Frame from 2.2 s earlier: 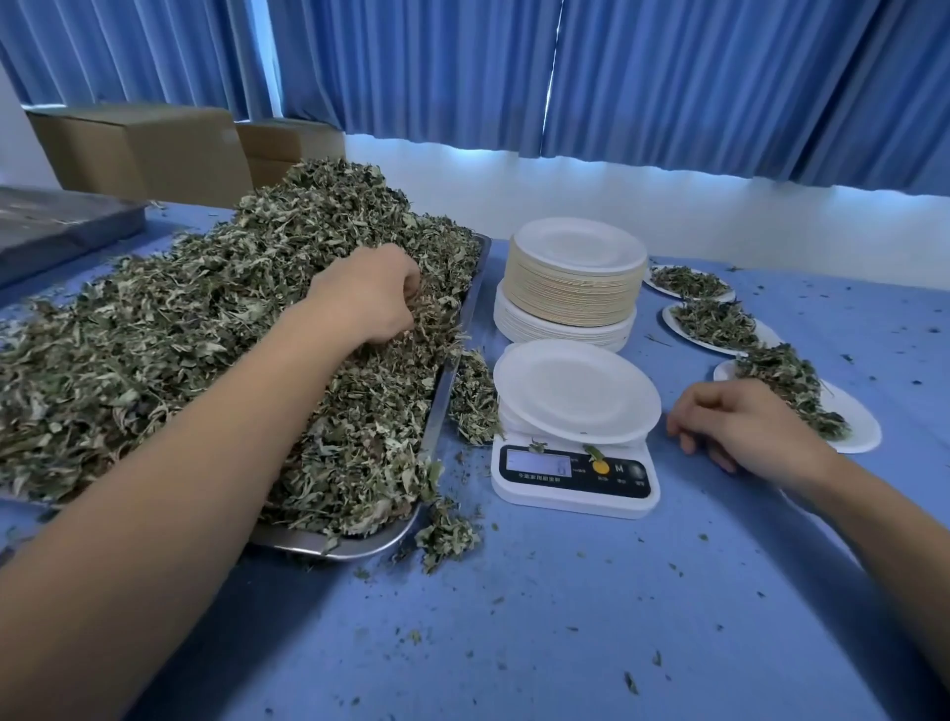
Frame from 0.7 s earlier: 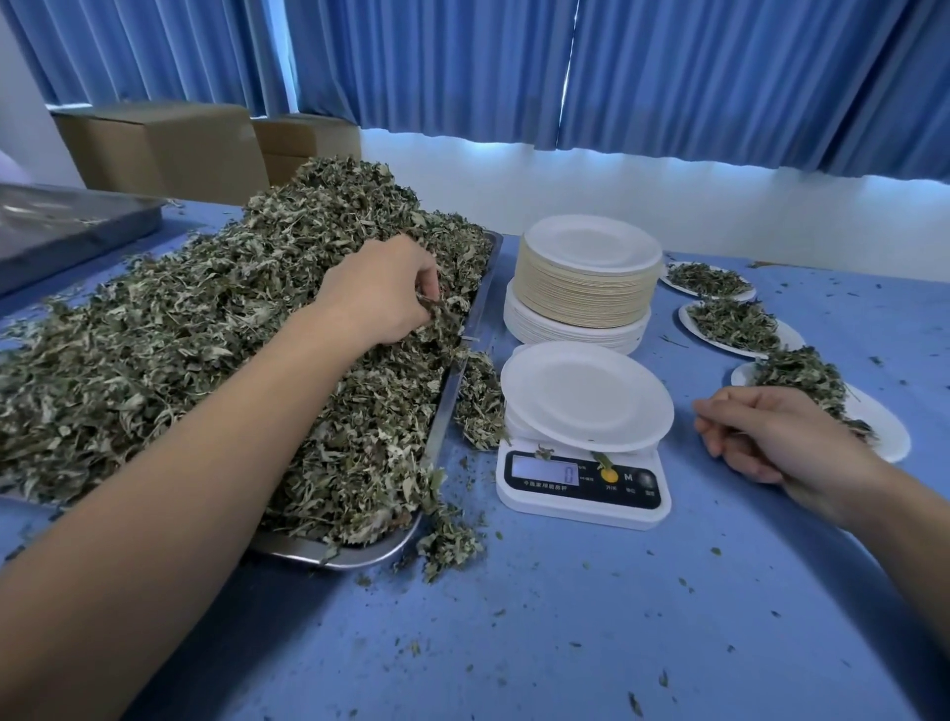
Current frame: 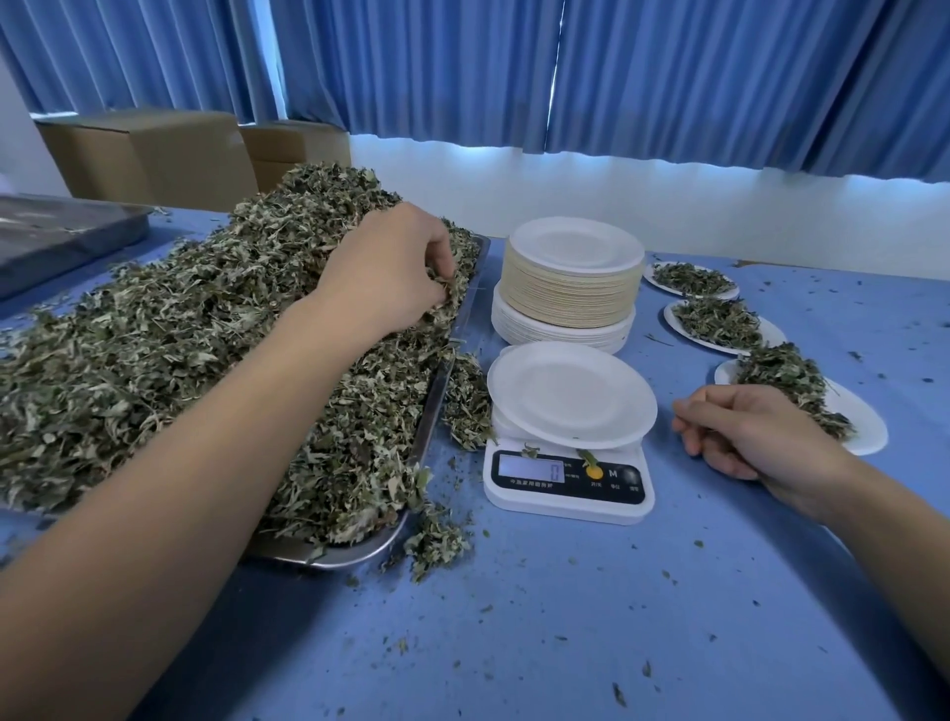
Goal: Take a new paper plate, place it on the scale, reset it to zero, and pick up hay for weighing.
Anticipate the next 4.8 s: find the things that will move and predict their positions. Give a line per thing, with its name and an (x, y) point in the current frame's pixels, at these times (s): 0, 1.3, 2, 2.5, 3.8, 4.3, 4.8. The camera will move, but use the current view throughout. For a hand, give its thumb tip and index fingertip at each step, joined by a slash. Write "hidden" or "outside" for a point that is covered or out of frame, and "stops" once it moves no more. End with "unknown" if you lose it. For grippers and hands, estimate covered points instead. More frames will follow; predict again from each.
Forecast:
clump of hay: (447, 284) (573, 364) stops
clump of hay: hidden hidden (401, 327) (502, 330) (533, 393) stops
clump of hay: hidden hidden hidden hidden (378, 370) (422, 336) (420, 296)
left hand: (438, 290)/(449, 275) (538, 335)/(533, 311) (418, 322)/(419, 296) (532, 328)/(523, 305) (370, 380)/(376, 370) (426, 336)/(437, 319) (392, 288)/(422, 285)

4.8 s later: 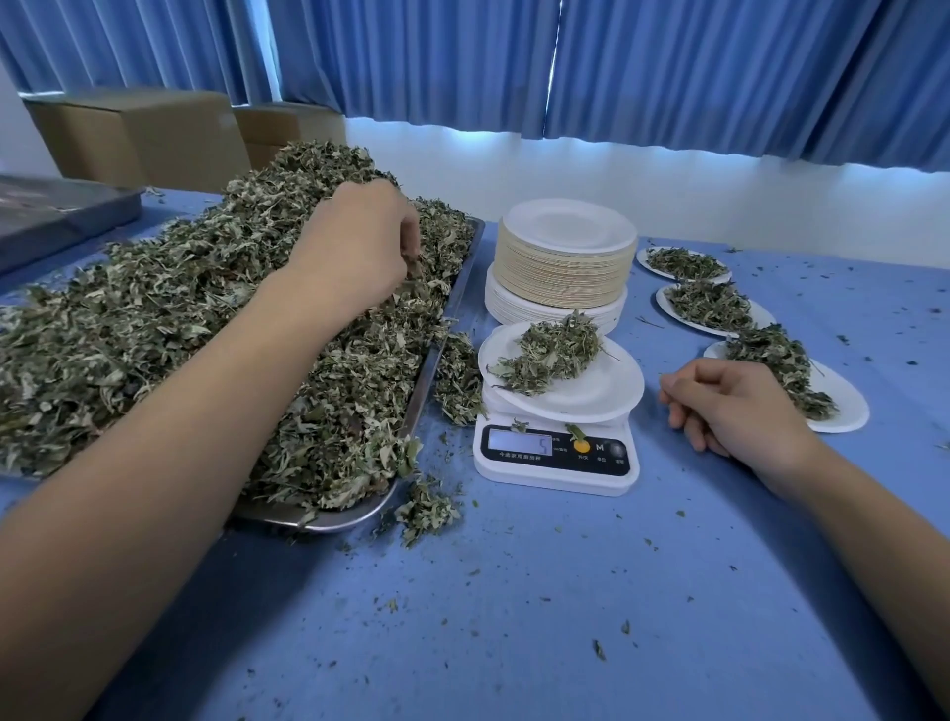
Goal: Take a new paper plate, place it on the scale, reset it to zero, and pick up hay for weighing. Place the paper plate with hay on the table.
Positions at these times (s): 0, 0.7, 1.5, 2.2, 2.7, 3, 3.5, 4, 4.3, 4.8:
white paper plate: (561, 373) (561, 373) (561, 373) (561, 373) (613, 350) (718, 311) (813, 277) (792, 268) (770, 268) (738, 267)
clump of hay: (413, 275) (604, 319) (583, 368) hidden hidden hidden hidden hidden hidden hidden
left hand: (384, 265)/(414, 262) (587, 292)/(620, 290) (421, 328)/(423, 316) (507, 312)/(486, 324) (589, 298)/(559, 331) (706, 304)/(640, 289) (775, 221)/(745, 263) (737, 272)/(747, 242) (720, 276)/(723, 246) (682, 267)/(661, 261)
right hand: (665, 377)/(665, 406) (653, 378)/(662, 411) (654, 379)/(661, 411) (660, 356)/(654, 400) (673, 356)/(668, 371) (774, 326)/(785, 335) (857, 305)/(844, 313) (834, 300)/(835, 293) (820, 293)/(822, 289) (768, 281)/(787, 279)

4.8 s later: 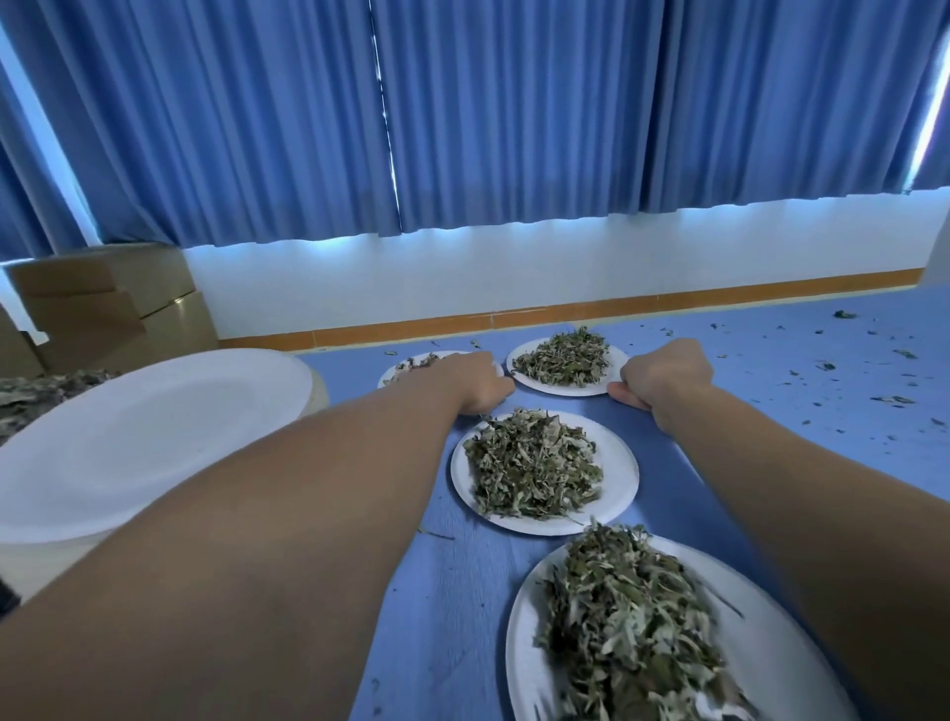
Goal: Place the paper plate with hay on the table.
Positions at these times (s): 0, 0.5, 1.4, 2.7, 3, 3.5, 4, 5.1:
left hand: (505, 379)/(484, 370) (420, 318)/(442, 346) outside/(53, 505) outside/(55, 519) (3, 533)/(50, 529) outside/(48, 534) outside/(55, 518) outside/(4, 548)
right hand: (619, 374)/(640, 370) (472, 319)/(470, 342) (52, 529)/(61, 526) outside/(102, 529) outside/(105, 536) outside/(69, 547) outside/(123, 520) outside/(56, 558)

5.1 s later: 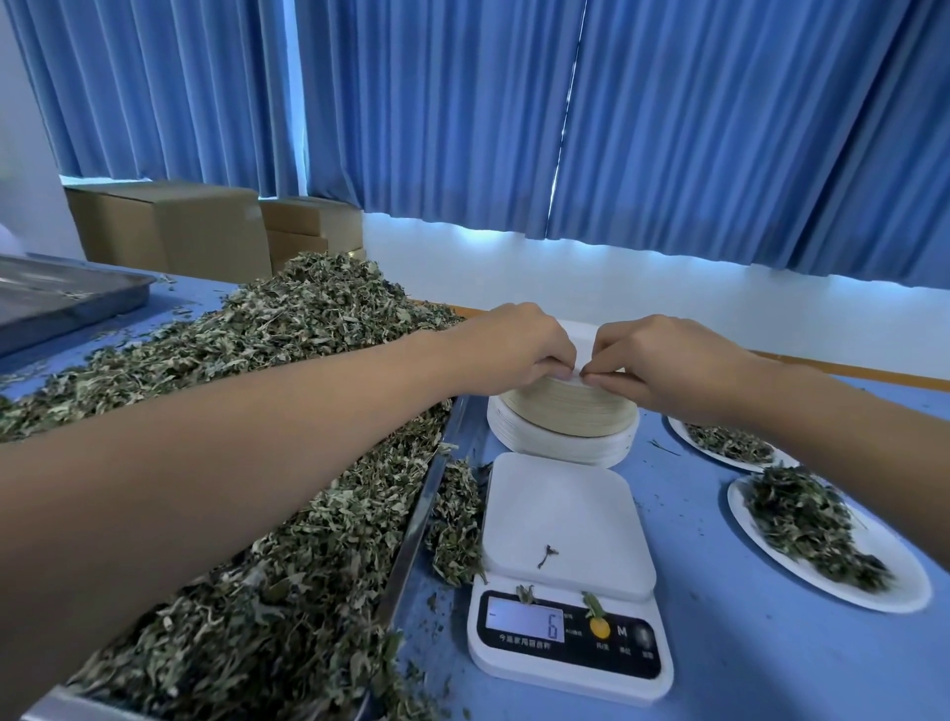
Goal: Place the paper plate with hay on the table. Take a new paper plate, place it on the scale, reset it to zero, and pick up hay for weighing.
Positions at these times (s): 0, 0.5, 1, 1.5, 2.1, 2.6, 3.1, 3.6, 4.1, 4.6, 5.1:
white paper plate: (579, 345) (581, 345) (580, 345) (577, 344) (576, 338) (582, 332) (576, 361) (569, 514) (577, 514) stops
clump of hay: hidden hidden hidden hidden hidden hidden hidden hidden (413, 472) (407, 465) (406, 432)
left hand: (566, 369)/(553, 379) (566, 368)/(560, 378) (566, 368)/(564, 378) (562, 368)/(564, 381) (562, 363)/(569, 373) (569, 328)/(575, 335) (571, 381)/(563, 381) (544, 560)/(542, 551) (405, 488)/(416, 463) (377, 476)/(393, 471) (387, 425)/(400, 411)
right hand: (583, 373)/(585, 387) (582, 373)/(583, 388) (582, 374)/(584, 387) (590, 376)/(589, 378) (583, 371)/(582, 371) (596, 327)/(614, 338) (613, 399)/(614, 390) (640, 575)/(607, 563) (719, 478)/(701, 519) (691, 549)/(706, 612) (680, 561)/(704, 610)

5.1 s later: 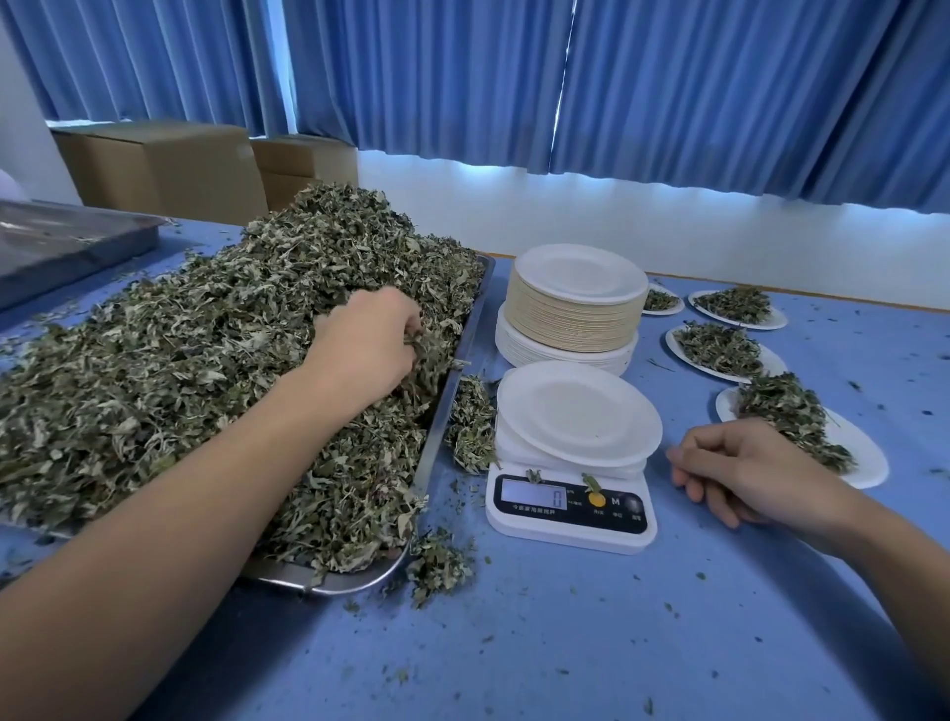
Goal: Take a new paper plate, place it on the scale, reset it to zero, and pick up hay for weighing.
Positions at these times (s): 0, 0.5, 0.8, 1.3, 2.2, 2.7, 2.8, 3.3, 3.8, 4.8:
clump of hay: (423, 349) (419, 320) (420, 312) (466, 288) (581, 394) (581, 394) (581, 394) (581, 394) hidden hidden
clump of hay: hidden hidden hidden hidden hidden (436, 388) (439, 378) (525, 343) (552, 388) hidden
left hand: (406, 344)/(417, 331) (404, 307)/(408, 283) (396, 308)/(409, 286) (471, 283)/(463, 259) (538, 343)/(562, 322) (425, 401)/(428, 382) (426, 386)/(434, 375) (537, 354)/(539, 330) (488, 315)/(498, 326) (413, 369)/(426, 358)

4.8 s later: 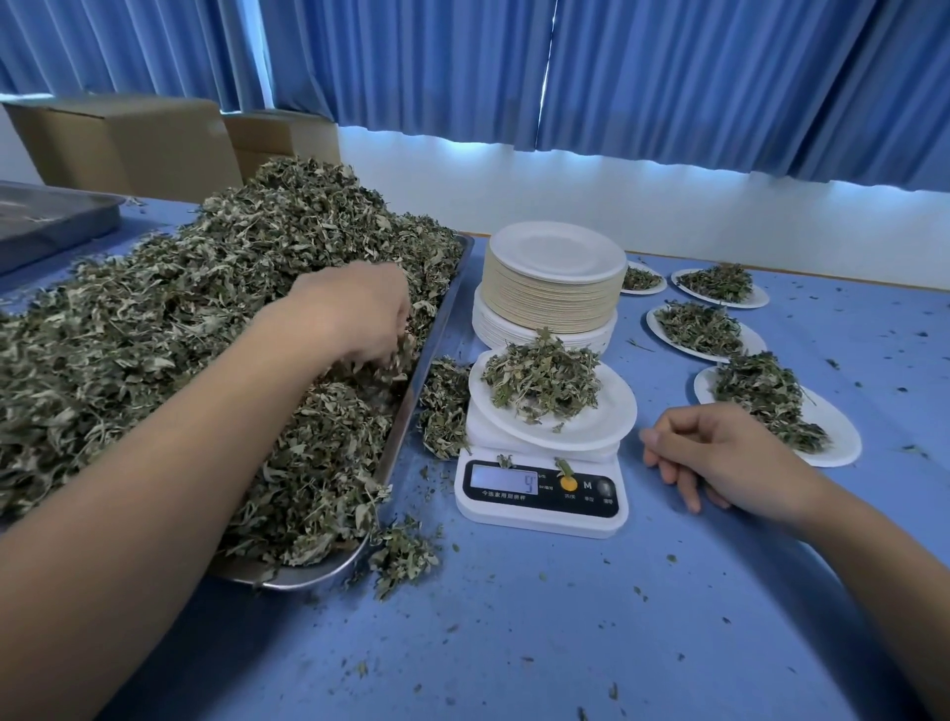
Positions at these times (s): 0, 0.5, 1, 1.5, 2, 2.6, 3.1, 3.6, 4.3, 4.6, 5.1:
clump of hay: (392, 355) (392, 340) (411, 313) (530, 334) (567, 374) (549, 330) (479, 290) hidden hidden hidden hidden
small pinch of hay: hidden hidden hidden hidden hidden hidden hidden hidden (521, 341) (506, 315) (409, 310)
left hand: (382, 353)/(395, 341) (374, 329)/(400, 323) (395, 310)/(417, 300) (525, 329)/(537, 308) (562, 368)/(566, 344) (537, 341)/(534, 316) (468, 306)/(469, 298) (472, 331)/(473, 310) (529, 345)/(521, 327) (510, 322)/(511, 306) (401, 329)/(417, 308)

